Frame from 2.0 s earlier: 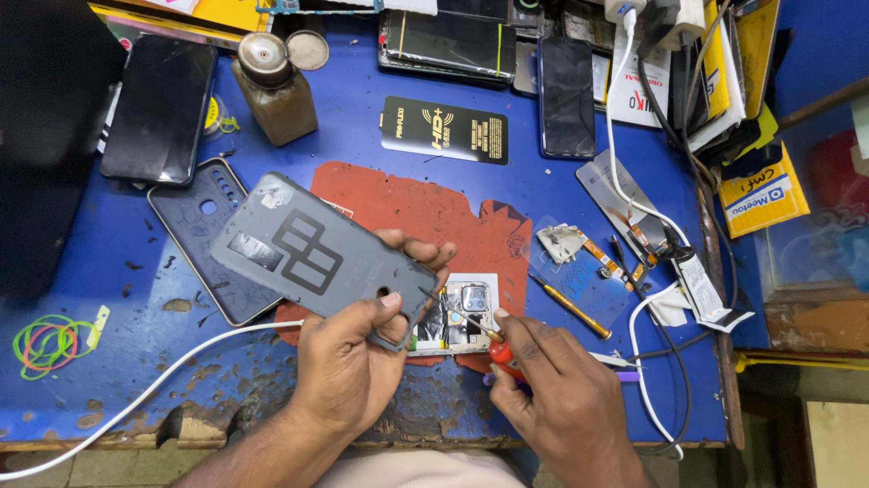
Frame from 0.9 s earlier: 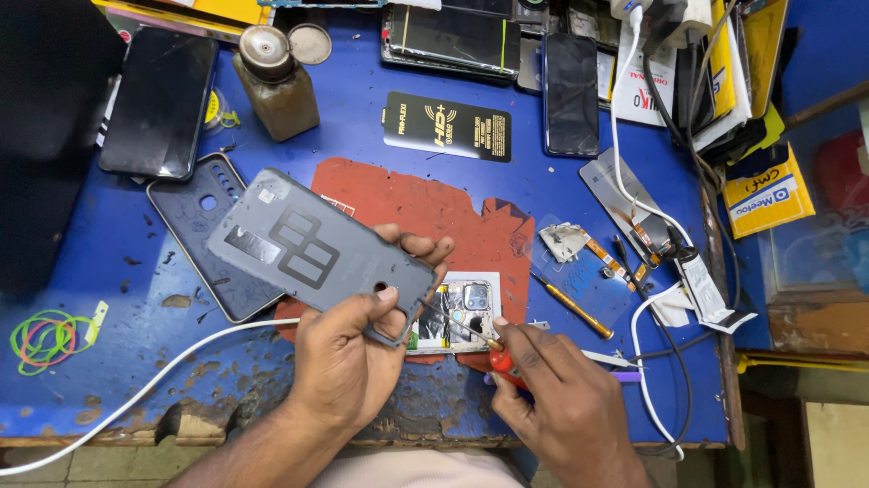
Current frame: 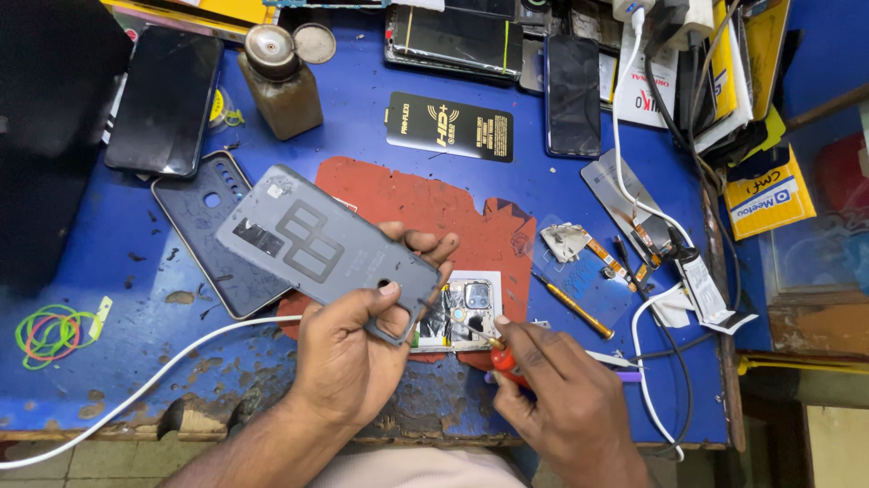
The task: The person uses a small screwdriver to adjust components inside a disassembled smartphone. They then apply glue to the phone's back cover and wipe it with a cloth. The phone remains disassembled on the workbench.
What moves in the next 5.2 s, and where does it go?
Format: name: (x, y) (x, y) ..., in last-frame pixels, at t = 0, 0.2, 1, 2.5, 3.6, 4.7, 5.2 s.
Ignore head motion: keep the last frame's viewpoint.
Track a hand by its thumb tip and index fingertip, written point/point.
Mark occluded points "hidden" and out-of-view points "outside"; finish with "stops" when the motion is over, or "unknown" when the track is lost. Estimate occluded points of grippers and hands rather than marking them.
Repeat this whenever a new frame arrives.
gray phone back cover: (327, 253) (327, 252) (327, 252) (334, 250) (366, 264) (363, 265) (359, 298)
red electric screwdriver-like tool: (513, 369) (511, 375) (512, 376) (505, 385) (430, 402) (432, 408) (529, 359)
left hand: (389, 292)/(401, 228) (388, 292)/(399, 226) (389, 291)/(399, 225) (353, 255)/(402, 216) (313, 299)/(399, 225) (294, 297)/(383, 217) (321, 284)/(371, 198)
right hand: (502, 378)/(507, 319) (498, 384)/(502, 325) (501, 386)/(503, 325) (494, 392)/(499, 332) (419, 403)/(428, 332) (430, 413)/(429, 348) (501, 359)/(515, 297)

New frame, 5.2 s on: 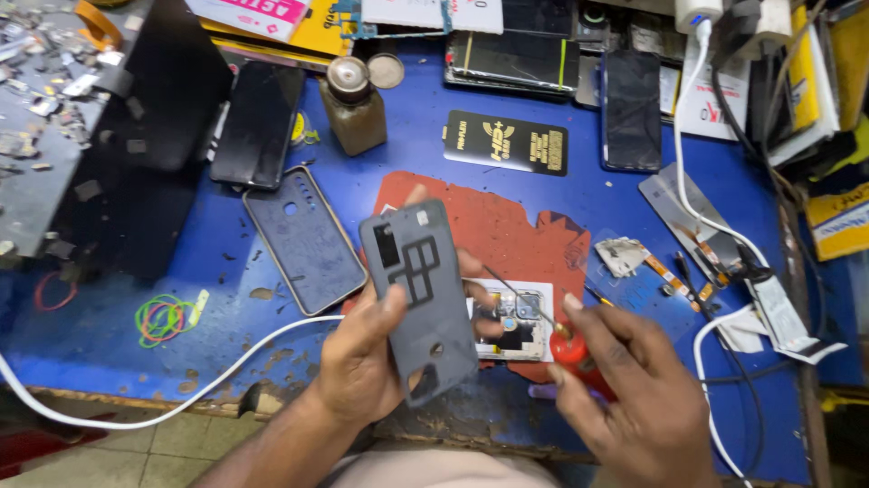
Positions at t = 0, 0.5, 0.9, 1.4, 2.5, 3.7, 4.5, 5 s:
gray phone back cover: (420, 301) (451, 362) (424, 333) (543, 312) (546, 329) (481, 347) (488, 373) (495, 348)
red electric screwdriver-like tool: (584, 366) (583, 335) (731, 312) (738, 330) stops
small crumpled white cloth: (621, 256) (621, 256) (621, 256) (621, 256) (621, 256) (640, 251) (503, 291) (515, 276)
left hand: (388, 286)/(432, 209) (466, 349)/(505, 281) (443, 319)/(453, 251) (551, 301)/(522, 228) (554, 266)/(543, 242) (422, 256)/(517, 249) (465, 286)/(534, 282) (457, 282)/(518, 260)
right hand: (553, 371)/(570, 309) (563, 341)/(562, 287) (689, 311)/(724, 258) (550, 351)/(551, 293) (556, 360)/(565, 297) (648, 268)/(651, 249) (506, 315)/(511, 288) (520, 301)/(523, 280)

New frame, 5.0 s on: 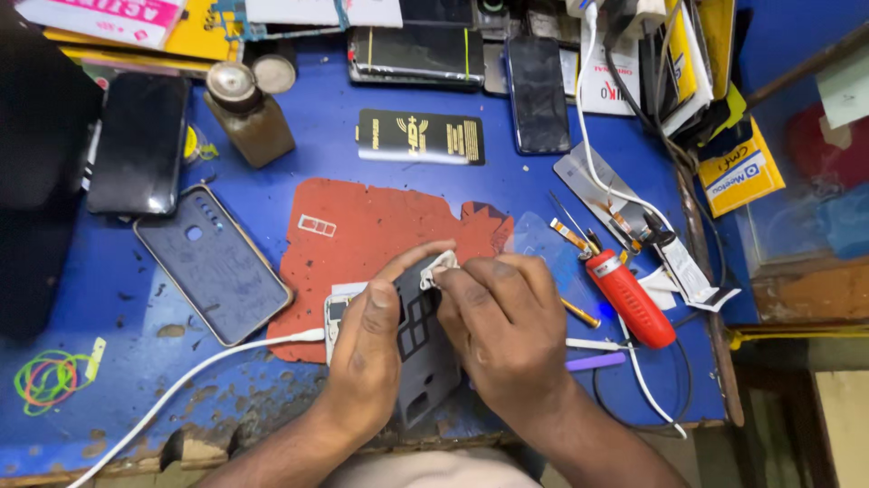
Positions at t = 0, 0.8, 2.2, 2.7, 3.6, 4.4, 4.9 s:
gray phone back cover: (425, 344) (417, 340) (366, 293) (344, 261) (393, 258) (396, 313) (403, 332)
small crumpled white cloth: (437, 270) (435, 289) (439, 305) (509, 279) (360, 267) (363, 311) (382, 277)
left hand: (376, 284)/(441, 252) (359, 286)/(437, 240) (396, 300)/(427, 246) (362, 269)/(384, 203) (346, 256)/(410, 213) (321, 264)/(418, 216) (347, 273)/(425, 226)
right hand: (447, 293)/(445, 273) (445, 287)/(442, 269) (452, 295)/(473, 287) (529, 286)/(541, 269) (379, 270)/(361, 232) (392, 309)/(385, 288) (395, 309)/(394, 289)

